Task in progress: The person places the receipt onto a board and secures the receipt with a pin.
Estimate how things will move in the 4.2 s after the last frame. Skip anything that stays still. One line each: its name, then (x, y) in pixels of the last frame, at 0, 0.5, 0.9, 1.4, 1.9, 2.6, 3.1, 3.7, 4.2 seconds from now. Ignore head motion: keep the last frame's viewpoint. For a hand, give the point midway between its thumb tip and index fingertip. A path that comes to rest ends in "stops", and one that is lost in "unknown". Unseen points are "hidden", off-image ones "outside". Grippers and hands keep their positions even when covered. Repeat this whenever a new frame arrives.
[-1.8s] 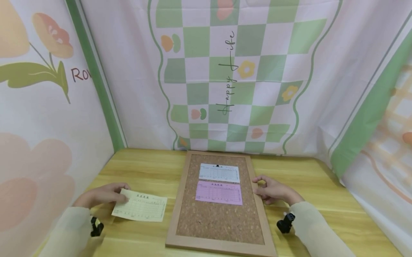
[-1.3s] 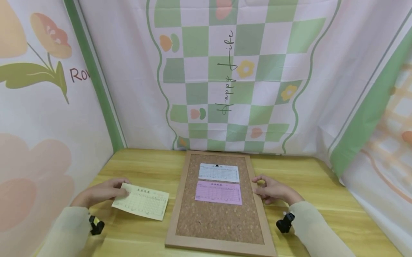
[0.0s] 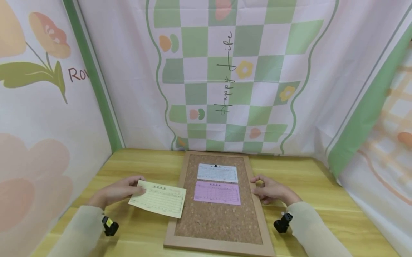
yellow paper receipt: (158, 198) (169, 198) (178, 201) (189, 202) (200, 203) (209, 206) (214, 210) (216, 216) (217, 219)
left hand: (154, 189) (165, 189) (174, 191) (184, 191) (195, 191) (204, 194) (204, 198) (207, 204) (208, 208)
right hand: (260, 186) (260, 187) (259, 187) (255, 188) (246, 193) (242, 203) (246, 204) (249, 211) (249, 212)

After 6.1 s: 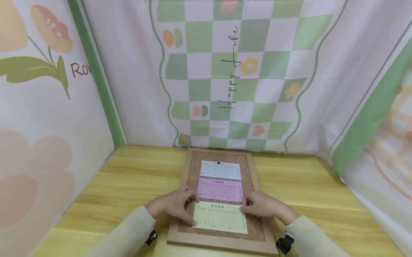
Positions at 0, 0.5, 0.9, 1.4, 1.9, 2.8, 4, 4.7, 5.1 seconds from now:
small white push pin: hidden hidden hidden (286, 211) (285, 212) (284, 209) (250, 195) (228, 195) (220, 199)
right hand: (251, 210) (258, 205) (273, 203) (291, 207) (292, 210) (291, 207) (257, 194) (236, 194) (229, 198)

